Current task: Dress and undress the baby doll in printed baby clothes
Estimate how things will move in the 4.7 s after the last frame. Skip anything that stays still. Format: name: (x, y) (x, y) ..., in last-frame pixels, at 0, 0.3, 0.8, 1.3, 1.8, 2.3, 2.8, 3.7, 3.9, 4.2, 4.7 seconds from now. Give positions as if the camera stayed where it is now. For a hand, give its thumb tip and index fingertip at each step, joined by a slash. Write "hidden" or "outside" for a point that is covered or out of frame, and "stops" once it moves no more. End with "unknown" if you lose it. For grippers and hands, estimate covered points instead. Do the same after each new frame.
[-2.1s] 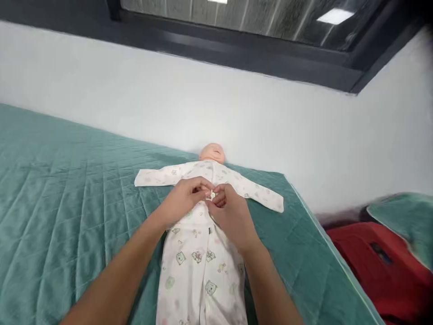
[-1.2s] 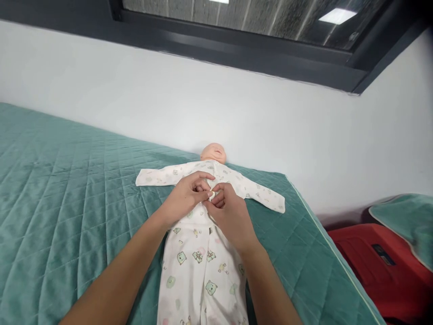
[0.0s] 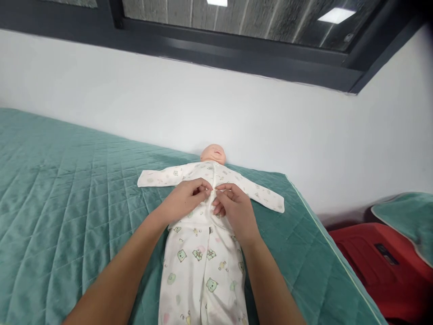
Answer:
white printed baby shirt: (213, 183) (215, 184) (216, 185) (215, 186) (215, 191) (210, 200) stops
white printed baby pants: (204, 273) (204, 273) (204, 273) (204, 273) (204, 273) (204, 273) (204, 273) (204, 273) (204, 264) (200, 273) (205, 269)
left hand: (209, 191)/(214, 193) (215, 195)/(218, 190) (216, 193)/(219, 190) (211, 194)/(211, 194) (210, 190)/(212, 189) (162, 193)/(161, 175) (153, 187)/(143, 174) outside outside outside outside
right hand: (217, 190)/(216, 190) (230, 186)/(229, 187) (218, 195)/(221, 179) (216, 198)/(217, 178) (236, 186)/(238, 175) (273, 214)/(280, 203) (281, 222)/(290, 214) outside/(217, 322) outside outside outside

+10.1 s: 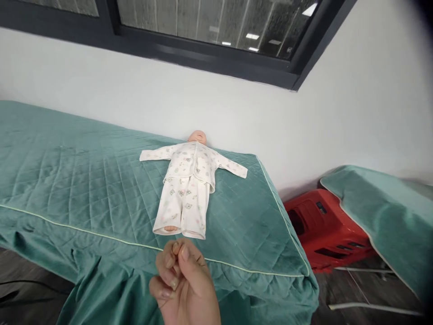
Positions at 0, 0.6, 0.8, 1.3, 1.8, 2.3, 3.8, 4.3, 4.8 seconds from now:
white garment with teal print: hidden (146, 293) (186, 268) (269, 211) (266, 204) stops
right hand: (183, 244)/(175, 256) outside/(158, 252) (162, 287)/(197, 227) (262, 202)/(257, 184) (218, 176)/(222, 159) (201, 147)/(201, 142) unknown

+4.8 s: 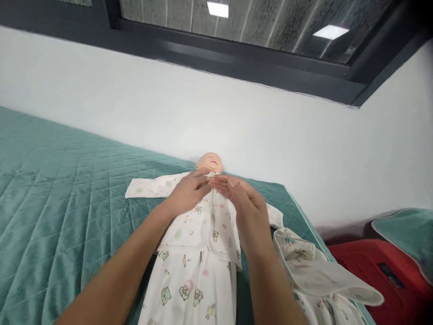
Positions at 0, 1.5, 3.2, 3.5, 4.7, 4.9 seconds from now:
white printed baby shirt: (206, 217) (202, 213) (201, 214) (236, 214) (168, 219) (168, 213)
left hand: (213, 184)/(218, 184) (215, 184)/(208, 190) (203, 199)/(199, 202) unknown
right hand: (230, 183)/(217, 183) (217, 187)/(219, 187) (211, 211)/(206, 208) (259, 205)/(255, 202) (231, 188)/(226, 182) (238, 189)/(230, 187)

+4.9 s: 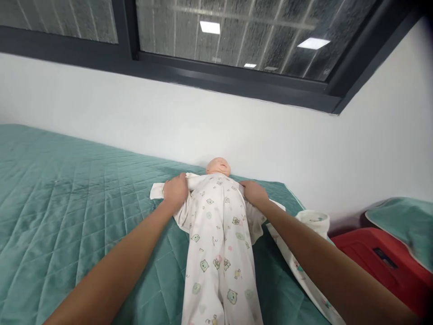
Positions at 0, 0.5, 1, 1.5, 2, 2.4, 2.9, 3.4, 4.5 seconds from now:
white printed baby shirt: (185, 213) (185, 212) (185, 212) (189, 209) (189, 209) (189, 211) (187, 213) (256, 215) (256, 223)
baby doll: (218, 186) (218, 186) (218, 186) (224, 191) (225, 193) (223, 196) (224, 191) (224, 191) (213, 189)
left hand: (185, 178)/(185, 179) (183, 180)/(180, 182) (182, 179)/(179, 184) (172, 186)/(177, 176) (173, 187)/(177, 179) (177, 189)/(181, 179) (177, 190)/(181, 180) (174, 189)/(178, 181) (258, 205)/(257, 202)
right hand: (246, 188)/(238, 187) (244, 174)/(235, 170) (187, 187)/(184, 184) (194, 184)/(189, 179) (194, 185)/(191, 180) (199, 172)/(200, 174) (245, 189)/(241, 184) (265, 195)/(257, 189) (264, 202)/(263, 199)

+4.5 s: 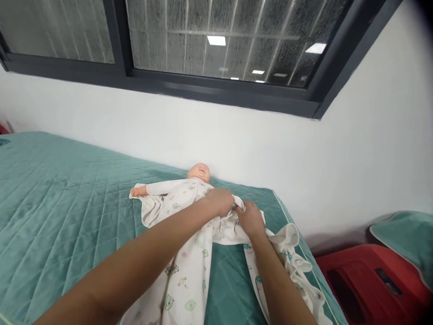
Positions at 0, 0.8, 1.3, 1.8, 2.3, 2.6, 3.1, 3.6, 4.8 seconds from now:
white printed baby shirt: (229, 227) (230, 231) (227, 227) (224, 226) (226, 227) (234, 214) stops
white printed baby pants: (186, 266) (186, 266) (186, 266) (186, 266) (186, 266) (186, 266) (184, 244) (187, 234) (182, 250)
left hand: (229, 208)/(231, 206) (234, 210)/(235, 206) (225, 203)/(230, 199) (222, 199)/(228, 193) (190, 199)/(192, 189) (163, 214)/(165, 207) (179, 190)/(175, 184) (193, 179)/(191, 174) (194, 189)/(190, 191)
right hand: (240, 207)/(241, 204) (241, 205)/(240, 199) (245, 210)/(243, 201) (246, 209)/(245, 200) (244, 210)/(243, 195) (226, 201)/(224, 204) (214, 202)/(212, 201) (211, 200)/(211, 201) (196, 196)/(201, 200)

